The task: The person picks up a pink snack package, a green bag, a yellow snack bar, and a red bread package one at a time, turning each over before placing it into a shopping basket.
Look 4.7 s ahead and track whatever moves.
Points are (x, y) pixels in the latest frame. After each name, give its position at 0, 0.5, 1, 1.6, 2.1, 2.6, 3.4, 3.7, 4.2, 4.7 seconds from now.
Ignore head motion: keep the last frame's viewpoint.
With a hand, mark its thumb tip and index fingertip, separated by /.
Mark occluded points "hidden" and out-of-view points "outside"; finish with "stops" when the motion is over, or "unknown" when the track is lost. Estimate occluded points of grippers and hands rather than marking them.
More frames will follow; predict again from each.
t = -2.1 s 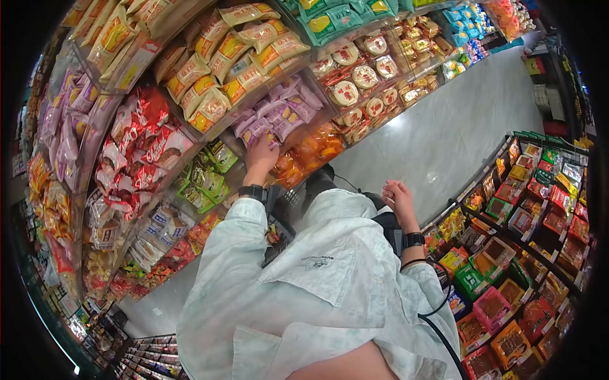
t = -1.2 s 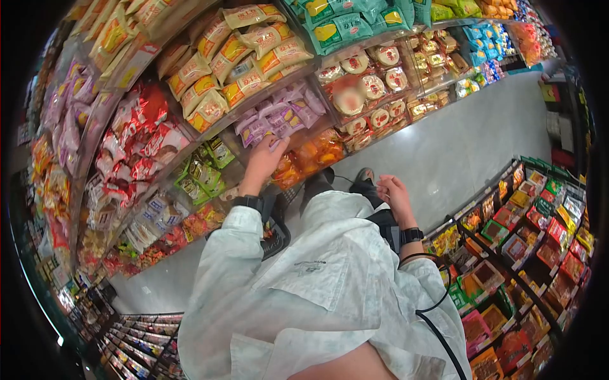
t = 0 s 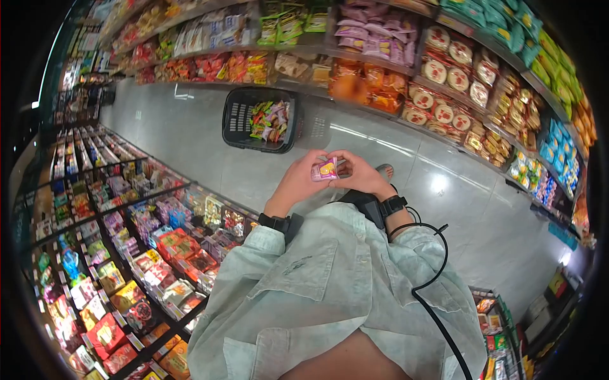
pink snack package: (327, 170) (258, 172) (226, 168) (209, 140) (200, 116) hidden hidden hidden hidden hidden
left hand: (331, 182)/(326, 155) (254, 185)/(251, 168) (228, 179)/(225, 169) (210, 148)/(205, 144) (198, 136)/(198, 128) (226, 181)/(226, 183) (256, 168)/(258, 169) (281, 142)/(281, 145) (390, 40)/(390, 41) (393, 25)/(385, 26)
right hand: (332, 185)/(327, 158) (269, 177)/(269, 162) (231, 167)/(229, 157) (213, 136)/(211, 129) (211, 123)/(218, 119) (237, 152)/(243, 149) (308, 188)/(310, 181) (351, 196)/(352, 189) (418, 176)/(417, 173) (452, 152)/(450, 150)

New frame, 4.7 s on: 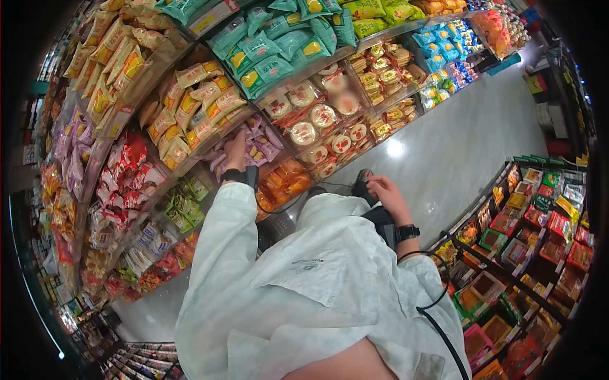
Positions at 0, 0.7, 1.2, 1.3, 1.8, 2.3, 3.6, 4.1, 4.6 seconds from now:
pink snack package: hidden (350, 237) (332, 295) (324, 303) (291, 326) (251, 334) hidden hidden hidden
left hand: (241, 130)/(238, 132) (347, 249)/(352, 240) (333, 302)/(338, 294) (329, 312)/(331, 304) (300, 331)/(294, 325) (261, 338)/(255, 336) (239, 320)/(240, 318) (227, 316)/(230, 314) (264, 314)/(265, 311)
right hand: (371, 183)/(369, 179) (358, 226)/(342, 219) (330, 292)/(324, 287) (321, 301)/(317, 296) (285, 323)/(283, 319) (246, 331)/(242, 329) (225, 308)/(225, 305) (242, 313)/(242, 309) (287, 300)/(285, 297)

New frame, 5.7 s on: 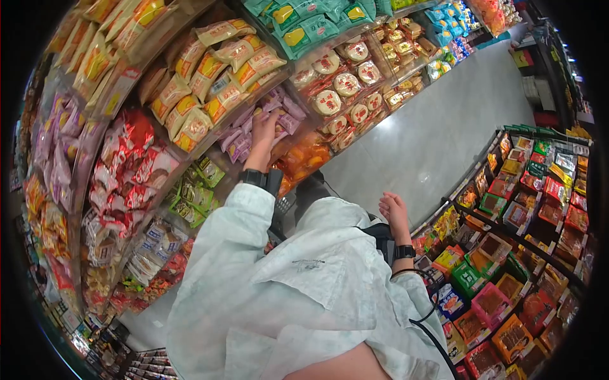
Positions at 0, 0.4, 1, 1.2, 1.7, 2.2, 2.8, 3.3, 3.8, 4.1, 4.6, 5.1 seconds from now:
pink snack package: hidden hidden (319, 137) (388, 163) (453, 181) (485, 158) (482, 134) (466, 205) (418, 266) (379, 303) (348, 326) (301, 337)
left hand: (276, 111)/(273, 113) (274, 91)/(276, 93) (324, 152)/(319, 148) (384, 180)/(378, 163) (447, 188)/(453, 173) (483, 166)/(481, 152) (487, 137)/(475, 122) (467, 207)/(452, 197) (422, 269)/(404, 265) (383, 306)/(369, 304) (352, 325)/(344, 327) (307, 340)/(300, 339)
right hand: (386, 197)/(384, 194) (392, 204)/(390, 201) (405, 174)/(400, 173) (426, 174)/(418, 170) (464, 190)/(456, 176) (493, 164)/(487, 157) (491, 147)/(483, 130) (477, 209)/(467, 192) (432, 265)/(419, 258) (393, 302)/(379, 296) (358, 325)/(349, 324) (303, 333)/(296, 330)

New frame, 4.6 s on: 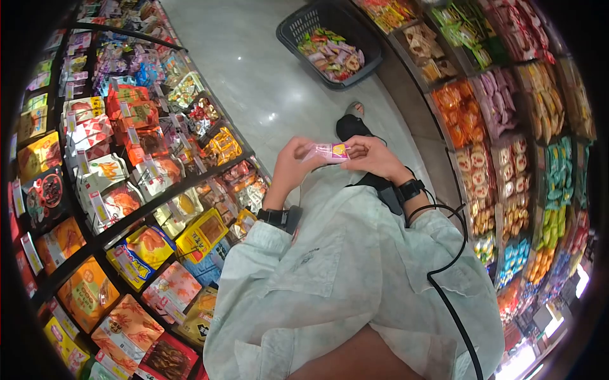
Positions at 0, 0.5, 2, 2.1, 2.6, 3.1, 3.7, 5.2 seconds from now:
pink snack package: (328, 152) (318, 72) hidden hidden hidden hidden hidden hidden
left hand: (322, 159)/(313, 145) (313, 80)/(303, 71) (322, 12)/(326, 10) (322, 17)/(323, 17) (326, 87)/(329, 83) (363, 115)/(366, 111) (411, 69)/(409, 70) (429, 125)/(430, 117)
right hand: (346, 168)/(342, 152) (339, 76)/(329, 68) (351, 55)/(350, 56) (350, 62)/(350, 62) (357, 123)/(356, 119) (379, 165)/(378, 159) (436, 147)/(434, 144) (443, 129)/(437, 130)

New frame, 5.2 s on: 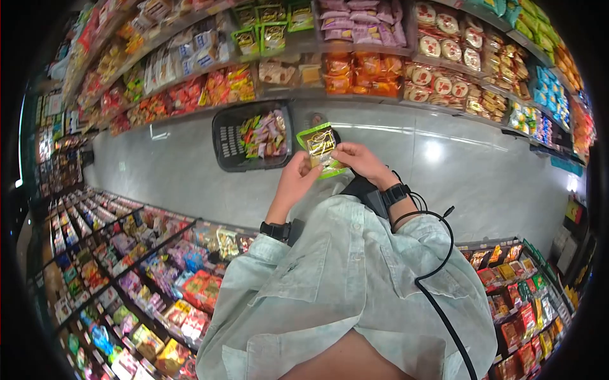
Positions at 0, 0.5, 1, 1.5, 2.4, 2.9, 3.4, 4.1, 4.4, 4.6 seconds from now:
green snack bag: (322, 150) (312, 176) (313, 185) (310, 183) (269, 154) (275, 145) (257, 139) stops
left hand: (321, 169)/(315, 162) (291, 206)/(290, 196) (252, 240)/(253, 234) (245, 244)/(237, 229) (205, 187)/(204, 178) (193, 179)/(196, 172) (201, 187)/(205, 185) (266, 233)/(270, 226) (314, 256)/(317, 249) (337, 269)/(339, 261)
right hand: (333, 154)/(332, 159) (307, 199)/(307, 200) (262, 231)/(265, 231) (245, 226)/(248, 227) (196, 166)/(203, 175) (191, 166)/(199, 166) (215, 193)/(222, 188) (280, 231)/(279, 222) (330, 258)/(328, 246) (355, 271)/(353, 258)

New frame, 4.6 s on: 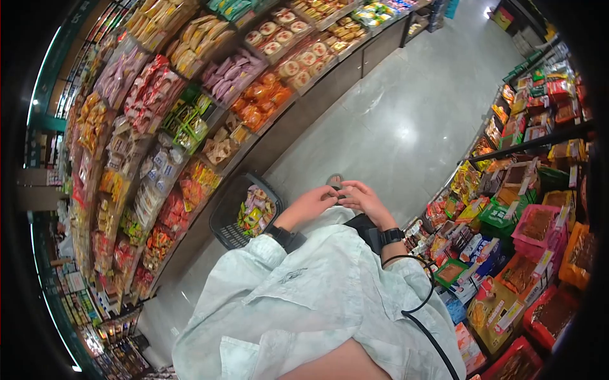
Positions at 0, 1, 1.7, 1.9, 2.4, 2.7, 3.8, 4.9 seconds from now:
yellow snack bar: hidden hidden hidden hidden hidden outside (420, 19) (381, 129)
left hand: (335, 200)/(335, 197) (366, 114)/(365, 114) (376, 50)/(375, 54) (374, 40)/(373, 43) outside outside (413, 16)/(412, 21) (380, 141)/(379, 139)
right hand: (350, 187)/(343, 184) (390, 106)/(385, 109) (414, 46)/(410, 50) (412, 37)/(408, 40) (408, 10)/(407, 13) (404, 2)/(403, 5) (423, 10)/(418, 15) (379, 125)/(378, 125)

